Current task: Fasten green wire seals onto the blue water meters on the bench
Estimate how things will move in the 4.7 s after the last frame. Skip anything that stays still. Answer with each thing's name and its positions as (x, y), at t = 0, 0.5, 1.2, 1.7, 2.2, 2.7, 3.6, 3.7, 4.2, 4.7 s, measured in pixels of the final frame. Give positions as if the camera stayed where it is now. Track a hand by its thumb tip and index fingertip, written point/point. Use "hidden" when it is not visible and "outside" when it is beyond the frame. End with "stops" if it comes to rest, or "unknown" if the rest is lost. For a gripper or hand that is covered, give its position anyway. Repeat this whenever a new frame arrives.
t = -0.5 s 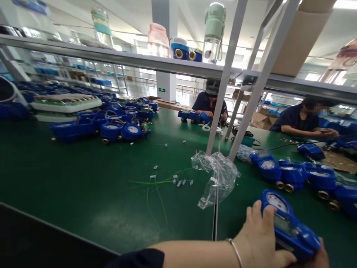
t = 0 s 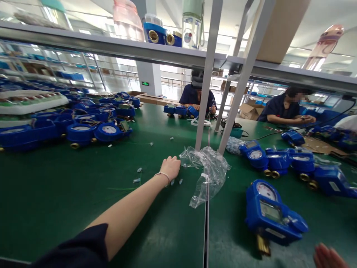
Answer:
blue water meter: (271, 214) (271, 214) (271, 214) (271, 214) (271, 214) (275, 198) (270, 199) stops
green wire seal with light blue tag: hidden (279, 263) outside outside hidden hidden outside outside outside (296, 258)
left hand: (186, 160)/(183, 156) (253, 241)/(250, 248) (269, 266)/outside (303, 246)/(301, 238) (302, 243)/(307, 248) (291, 241)/(288, 230) unknown

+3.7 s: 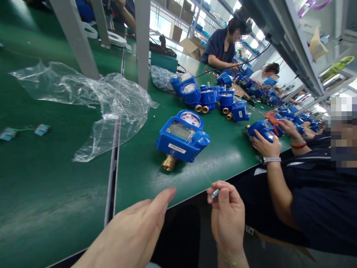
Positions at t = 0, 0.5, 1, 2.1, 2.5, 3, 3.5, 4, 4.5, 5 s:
green wire seal with light blue tag: (215, 194) (215, 187) (197, 182) (207, 185) (200, 189) (196, 191) (195, 192) (190, 190) stops
left hand: (164, 215)/(176, 191) (182, 208)/(202, 196) (182, 200)/(185, 182) (192, 189)/(195, 195) (189, 189)/(190, 200) (189, 189)/(190, 199) (187, 185)/(184, 177) (192, 188)/(190, 185) (190, 190)/(193, 191) (185, 185)/(189, 196)
right hand: (223, 191)/(217, 188) (216, 190)/(217, 179) (203, 183)/(196, 175) (210, 191)/(211, 180) (201, 197)/(202, 182) (196, 198)/(196, 185) (196, 200)/(195, 186) (190, 202)/(192, 183) (191, 201)/(190, 190) (188, 200)/(183, 194)

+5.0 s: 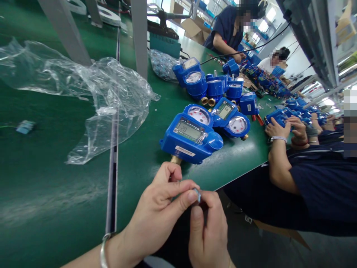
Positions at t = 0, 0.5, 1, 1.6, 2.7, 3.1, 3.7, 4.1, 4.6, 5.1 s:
blue water meter: (191, 136) (191, 136) (191, 136) (191, 136) (187, 150) (187, 155) (166, 135) (162, 134) (163, 134) (162, 131)
green wire seal with light blue tag: (198, 196) (198, 197) (199, 195) (197, 194) (177, 209) (172, 203) (161, 188) (158, 183) (160, 174) (158, 178)
left hand: (195, 193)/(199, 204) (195, 195)/(198, 205) (198, 192)/(200, 202) (197, 190)/(191, 209) (179, 197)/(173, 219) (176, 192)/(174, 213) (162, 177)/(153, 200) (161, 172)/(156, 196) (153, 172)/(148, 187) (154, 174)/(157, 180)
right hand: (198, 208)/(192, 200) (197, 206)/(192, 205) (200, 196)/(194, 206) (198, 201)/(195, 212) (177, 217)/(175, 209) (175, 202)/(172, 218) (166, 198)/(163, 192) (164, 181)/(164, 198) (170, 174)/(164, 166) (155, 172)/(157, 171)

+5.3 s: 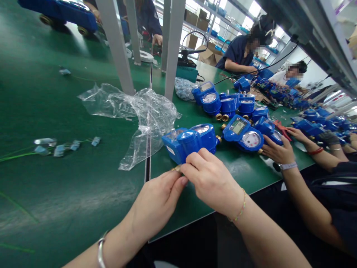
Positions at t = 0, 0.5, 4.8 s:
blue water meter: (189, 144) (190, 146) (216, 156)
green wire seal with light blue tag: (186, 183) (184, 186) (223, 183)
green wire seal with light blue tag: (41, 150) (41, 150) outside
left hand: (187, 177)/(189, 183) (187, 176)/(182, 196) outside
right hand: (186, 174)/(185, 177) (192, 192)/(188, 182) (271, 219)/(257, 219)

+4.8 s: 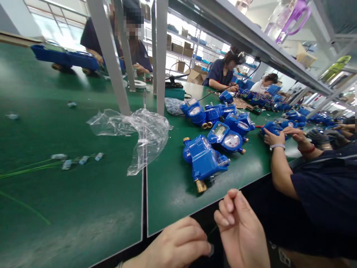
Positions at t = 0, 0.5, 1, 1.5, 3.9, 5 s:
green wire seal with light blue tag: (211, 249) (246, 193) (222, 169) (222, 170) (204, 196) (206, 194)
left hand: (200, 252)/(216, 256) (187, 181)/(186, 176) (188, 183)/(193, 173) (189, 183)/(194, 172) (167, 213)/(166, 229) (194, 195)/(195, 205)
right hand: (240, 194)/(231, 197) (231, 181)/(231, 179) (220, 170)/(222, 170) (220, 168)/(220, 169) (214, 193)/(212, 191) (210, 198)/(207, 186)

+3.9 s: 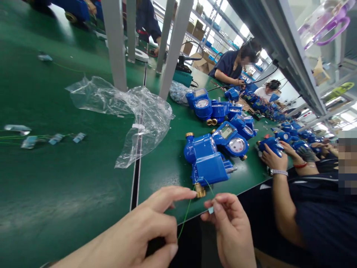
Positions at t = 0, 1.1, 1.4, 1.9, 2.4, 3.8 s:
green wire seal with light blue tag: (211, 210) (215, 208) (213, 209) (210, 207) (210, 211) (201, 208)
left hand: (169, 229)/(166, 251) (200, 206)/(201, 219) (199, 208)/(201, 218) (198, 206)/(199, 215) (197, 206)/(198, 218) (201, 205)/(202, 211)
right hand: (220, 205)/(217, 202) (221, 214)/(216, 198) (212, 221)/(213, 201) (208, 216)/(211, 198) (209, 220)/(212, 205) (201, 218)/(205, 203)

